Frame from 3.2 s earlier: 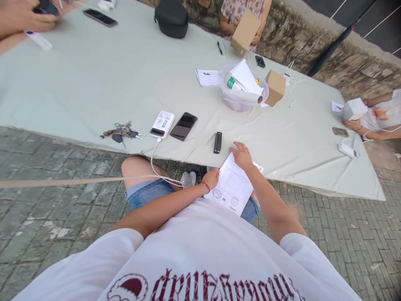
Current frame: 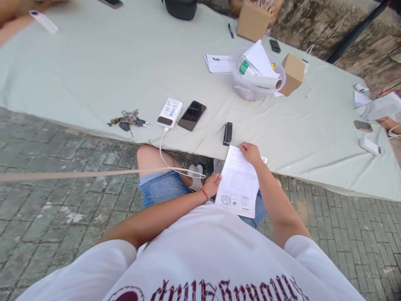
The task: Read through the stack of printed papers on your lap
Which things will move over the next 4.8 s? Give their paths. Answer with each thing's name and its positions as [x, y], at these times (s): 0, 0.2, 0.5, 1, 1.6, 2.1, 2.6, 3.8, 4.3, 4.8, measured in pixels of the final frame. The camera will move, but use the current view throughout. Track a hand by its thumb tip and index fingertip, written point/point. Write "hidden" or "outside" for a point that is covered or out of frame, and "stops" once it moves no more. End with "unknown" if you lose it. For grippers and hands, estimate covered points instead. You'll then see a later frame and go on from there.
stack of printed papers: [239, 181] [239, 181] [238, 181] [238, 177] [234, 174] [235, 174] [234, 174] [245, 179] [243, 182] [246, 183]
right hand: [241, 147]/[238, 150] [240, 148]/[238, 151] [236, 147]/[235, 151] [231, 143]/[231, 147] [235, 140]/[233, 142] [235, 148]/[228, 137] [234, 152]/[226, 140] [254, 187]/[256, 183] [252, 193]/[255, 185] [255, 194]/[256, 187]

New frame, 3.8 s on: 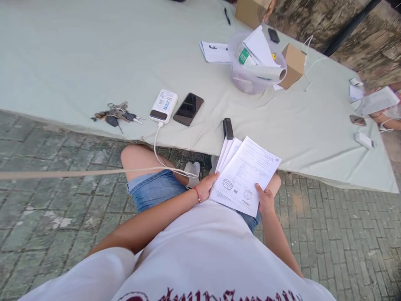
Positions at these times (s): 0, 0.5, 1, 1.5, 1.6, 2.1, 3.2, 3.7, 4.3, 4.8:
stack of printed papers: [246, 176] [244, 179] [247, 180] [244, 180] [246, 181] [242, 176] [238, 173] [249, 168] [240, 175] [240, 175]
left hand: [223, 172]/[223, 178] [224, 179]/[222, 176] [222, 175]/[221, 175] [216, 178]/[217, 172] [217, 178]/[219, 177] [226, 181]/[223, 178] [224, 178]/[220, 173] [224, 177]/[222, 173] [227, 178]/[226, 174] [231, 185]/[231, 181]
right hand: [255, 184]/[256, 179] [253, 189]/[255, 182] [256, 190]/[257, 183] [262, 191]/[256, 188] [262, 193]/[256, 189] [256, 185]/[252, 181] [332, 189]/[333, 183] [280, 179]/[277, 172] [256, 181]/[256, 182] [253, 181]/[251, 174]

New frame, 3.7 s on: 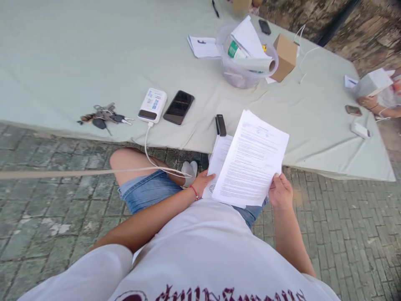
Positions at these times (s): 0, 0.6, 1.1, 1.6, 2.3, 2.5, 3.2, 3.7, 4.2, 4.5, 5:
stack of printed papers: [244, 164] [236, 172] [235, 172] [298, 136] [271, 139] [258, 145] [236, 168] [237, 169] stops
left hand: [219, 175]/[218, 170] [222, 175]/[222, 171] [226, 182]/[227, 178] [260, 151]/[258, 140] unknown
right hand: [276, 173]/[272, 167] [252, 177]/[253, 178] [249, 177]/[247, 170] [286, 159]/[299, 146] [269, 146]/[272, 136] [278, 152]/[274, 148] [257, 168]/[254, 173] [258, 169]/[254, 174] [258, 169]/[254, 169] stops

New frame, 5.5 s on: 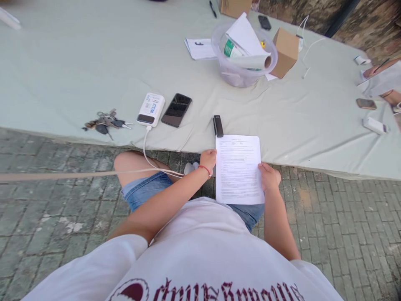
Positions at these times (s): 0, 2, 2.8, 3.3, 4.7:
left hand: [217, 150]/[217, 156] [223, 152]/[219, 157] [223, 153]/[221, 158] [221, 155]/[217, 160] [228, 171]/[227, 173]
right hand: [258, 164]/[255, 165] [250, 151]/[246, 144] [225, 149]/[217, 136] [245, 146]/[243, 137] [257, 181]/[257, 174]

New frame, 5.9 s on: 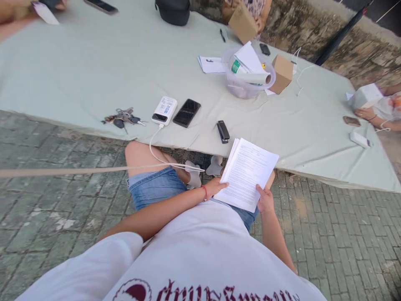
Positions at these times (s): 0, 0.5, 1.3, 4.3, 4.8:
stack of printed papers: [247, 174] [247, 175] [248, 172] [228, 159] [235, 168]
black stapler: [223, 131] [223, 131] [223, 131] hidden [235, 115]
left hand: [233, 185]/[233, 183] [233, 186]/[231, 185] [231, 181]/[231, 181] [207, 180]/[212, 177] [214, 184]/[217, 182]

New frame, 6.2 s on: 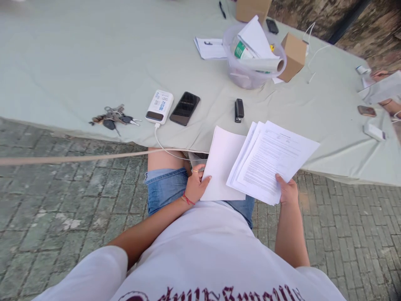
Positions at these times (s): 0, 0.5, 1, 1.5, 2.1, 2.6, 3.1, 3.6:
stack of printed papers: [260, 163] [264, 162] [236, 163] [238, 162] [236, 159] [232, 160] [238, 161] [233, 159]
left hand: [212, 176]/[206, 167] [230, 164]/[225, 149] [211, 165]/[207, 162] [213, 162]/[215, 159] [206, 160]/[207, 159] [209, 160]/[212, 160] stops
right hand: [275, 174]/[277, 171] [272, 175]/[274, 171] [250, 170]/[249, 168] [251, 170]/[251, 166] [247, 170]/[248, 165] [248, 169]/[248, 166] [259, 170]/[260, 170] [254, 166]/[253, 168]

